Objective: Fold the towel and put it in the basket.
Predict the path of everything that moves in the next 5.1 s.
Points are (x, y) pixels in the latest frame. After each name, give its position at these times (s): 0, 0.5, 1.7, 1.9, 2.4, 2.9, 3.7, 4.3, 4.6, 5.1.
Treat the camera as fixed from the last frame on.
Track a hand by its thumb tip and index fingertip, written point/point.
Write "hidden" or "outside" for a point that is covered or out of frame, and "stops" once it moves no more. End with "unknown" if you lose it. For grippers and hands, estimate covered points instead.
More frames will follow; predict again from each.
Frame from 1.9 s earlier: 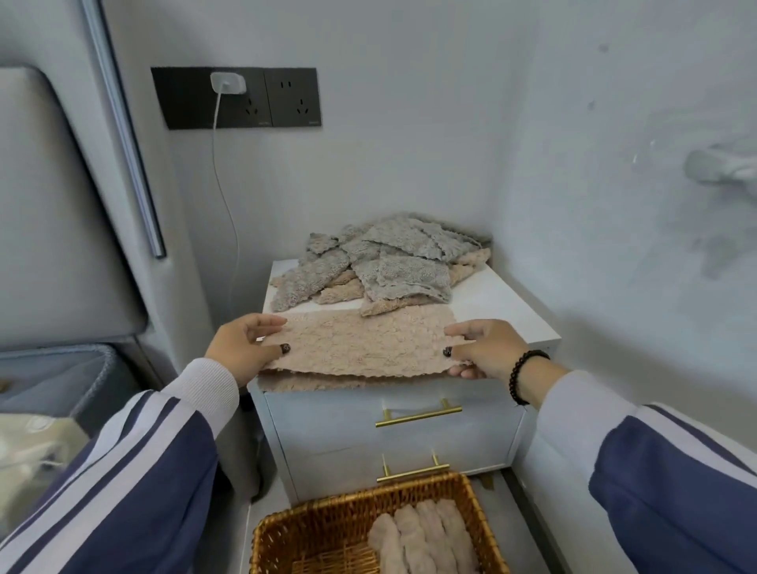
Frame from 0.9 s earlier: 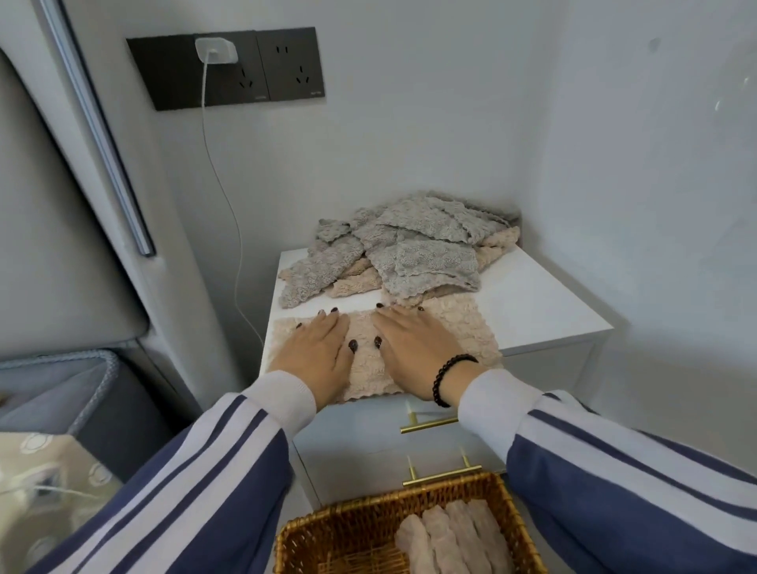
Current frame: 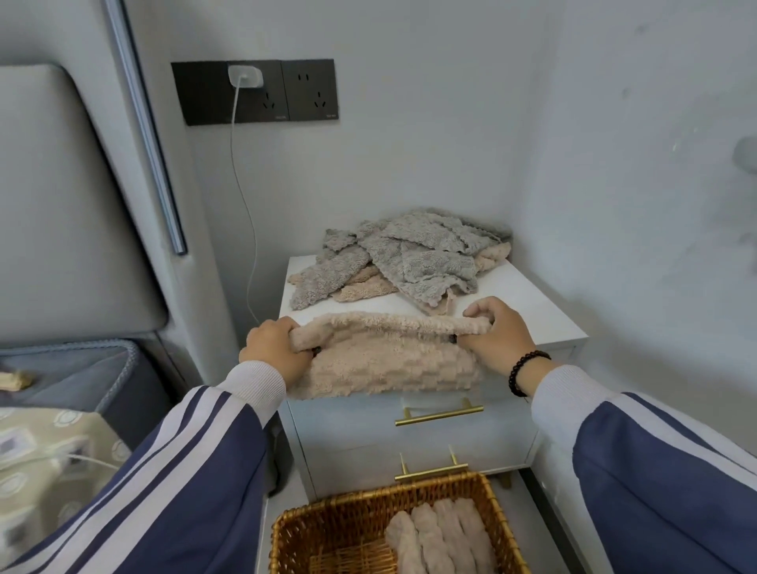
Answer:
beige textured towel: (386, 353) (428, 398) (407, 371) (413, 389) (415, 385) (427, 381) (425, 392) (410, 450) (401, 413) (409, 404)
left hand: (308, 348)/(302, 339) (326, 377)/(331, 383) (294, 330)/(307, 347) (321, 337)/(319, 369) (393, 339)/(410, 362) (405, 323)/(428, 344) (389, 346)/(381, 335) (394, 380)/(396, 381) (363, 353)/(372, 354) (410, 405)/(388, 364)
right hand: (458, 337)/(465, 316) (524, 350)/(517, 347) (497, 311)/(518, 333) (499, 328)/(508, 324) (433, 357)/(434, 338) (433, 362)/(418, 321) (425, 357)/(442, 335) (403, 413)/(409, 390) (443, 359)/(442, 355) (428, 405)/(413, 386)

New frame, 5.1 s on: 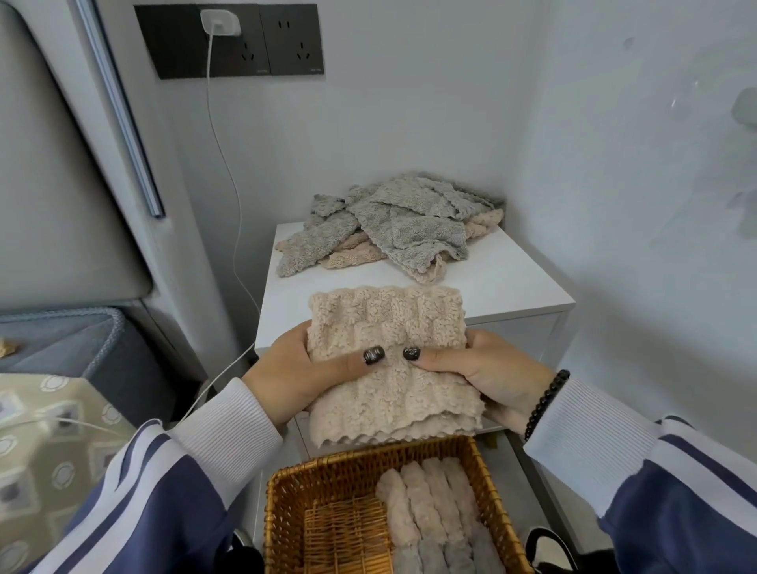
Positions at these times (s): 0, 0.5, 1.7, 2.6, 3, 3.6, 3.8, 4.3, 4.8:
beige textured towel: (392, 365) (422, 365) (405, 404) (380, 502) (359, 530) (365, 527) (379, 523) (381, 539) (375, 531)
left hand: (390, 364)/(371, 327) (381, 381)/(399, 349) (395, 431)/(369, 395) (330, 487)/(329, 463) (349, 514)/(349, 516) (364, 497)/(371, 515) (374, 491)/(379, 509) (380, 484)/(397, 503) (361, 479)/(368, 499)
right hand: (409, 365)/(396, 349) (462, 380)/(442, 366) (431, 416)/(456, 396) (392, 516)/(392, 480) (377, 537)/(375, 536) (365, 536)/(367, 531) (378, 535)/(379, 530) (409, 544)/(406, 549) (431, 536)/(425, 538)

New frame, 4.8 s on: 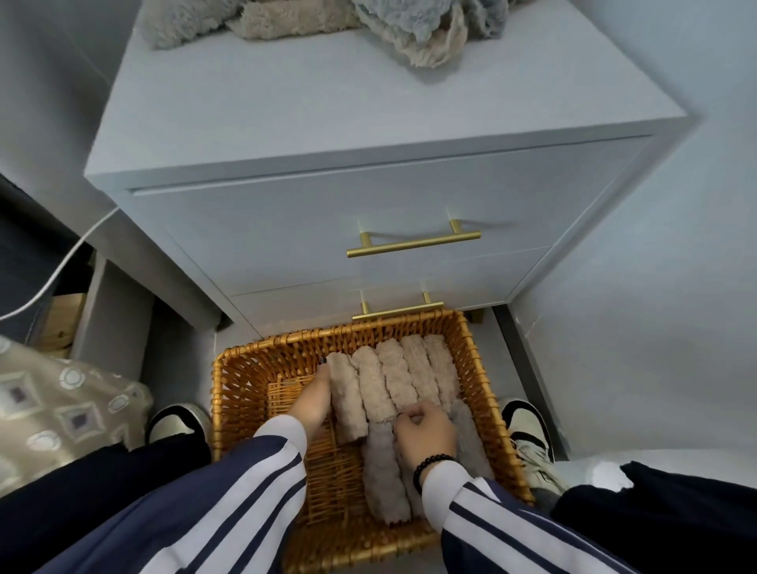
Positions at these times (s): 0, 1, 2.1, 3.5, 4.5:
beige textured towel: (345, 396) (340, 381) stops
grey textured towel: outside outside outside (389, 213) (336, 227)
left hand: (324, 361)/(333, 378) (293, 212)/(348, 267) outside (271, 112)/(342, 49) (313, 112)/(277, 49)
right hand: (404, 419)/(397, 421) (477, 252)/(449, 259) outside (513, 23)/outside (448, 104)/(488, 101)

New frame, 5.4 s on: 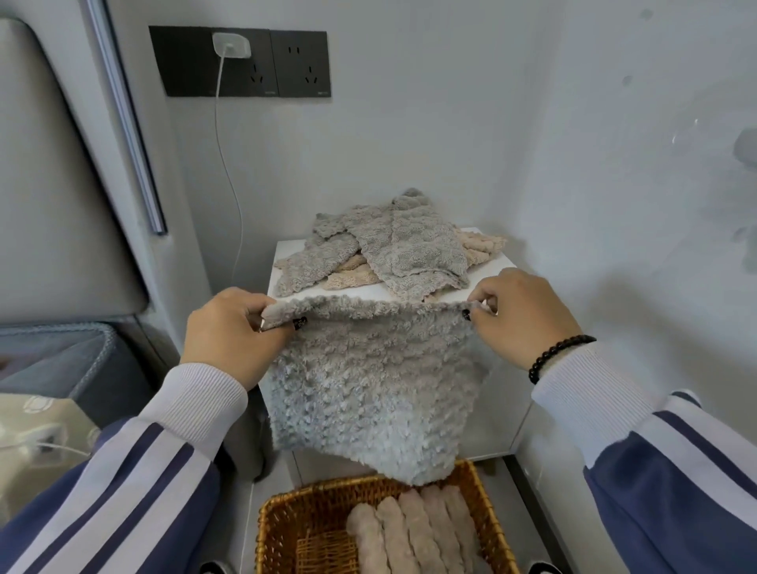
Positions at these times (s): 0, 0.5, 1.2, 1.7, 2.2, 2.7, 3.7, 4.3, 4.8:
grey textured towel: (376, 381) (376, 345) (371, 332) (369, 347) (364, 333) (375, 332) (371, 336) stops
left hand: (292, 320)/(291, 322) (295, 287)/(305, 286) (305, 285)/(305, 292) (304, 353)/(296, 316) (305, 326)/(302, 298) (297, 342)/(297, 306) (299, 346)/(277, 307) (335, 326)/(321, 295) (310, 322)/(295, 314)
right hand: (476, 298)/(469, 308) (444, 278)/(449, 273) (438, 312)/(433, 302) (443, 333)/(449, 319) (439, 306)/(434, 282) (456, 317)/(451, 285) (461, 308)/(467, 274) (371, 325)/(375, 292) (407, 306)/(411, 288)

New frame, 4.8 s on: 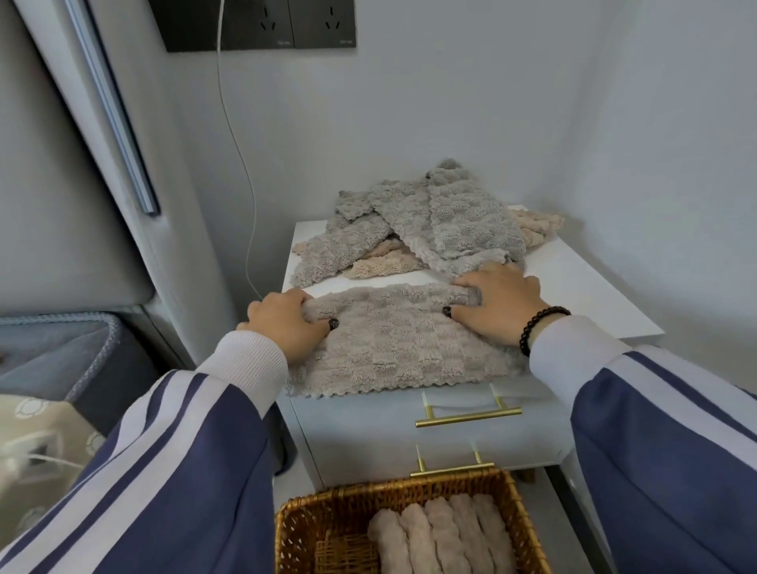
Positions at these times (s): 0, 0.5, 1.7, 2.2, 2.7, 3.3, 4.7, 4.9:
grey textured towel: (396, 338) (426, 337) (489, 381) (473, 393) (441, 404) (423, 417) (446, 437) (456, 422)
left hand: (331, 318)/(314, 308) (341, 347)/(340, 317) (377, 312)/(391, 327) (433, 335)/(458, 335) (417, 336)/(447, 327) (425, 337)/(422, 323) (396, 353)/(411, 372) (393, 350)/(417, 370)
right hand: (446, 301)/(449, 278) (526, 294)/(526, 282) (617, 287)/(630, 300) (526, 346)/(522, 308) (452, 360)/(450, 304) (434, 393)/(412, 313) (505, 428)/(489, 380) (530, 388)/(494, 366)

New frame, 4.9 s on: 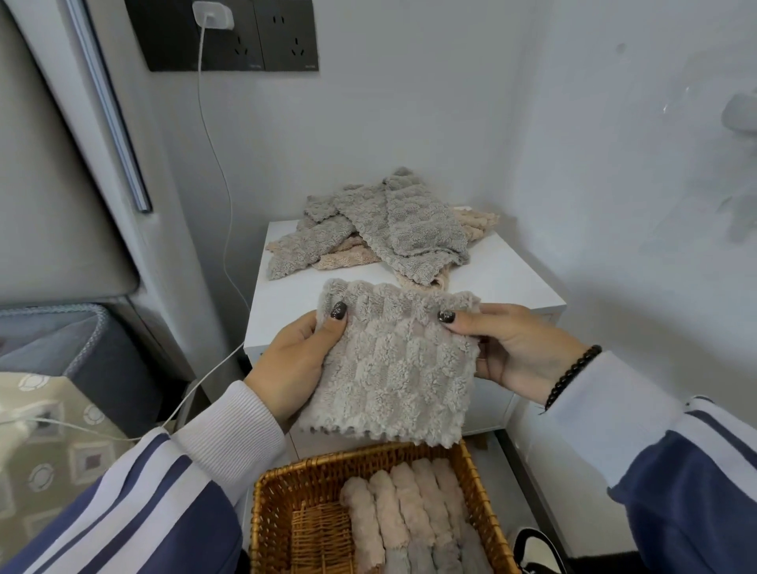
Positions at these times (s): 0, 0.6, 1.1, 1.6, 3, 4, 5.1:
beige textured towel: (363, 523) (363, 523) (363, 523) (363, 523) (363, 523) (363, 523) (355, 466)
grey textured towel: (392, 362) (409, 360) (412, 329) (409, 324) (361, 492) outside outside
left hand: (344, 311)/(363, 326) (400, 373)/(389, 337) (374, 349)/(381, 309) (346, 347)/(377, 304) (327, 492)/(341, 458) outside/(336, 540) (366, 507)/(353, 492)
right hand: (437, 328)/(426, 326) (435, 362)/(419, 358) (447, 339)/(426, 333) (461, 345)/(424, 306) (385, 527)/(385, 502) outside outside

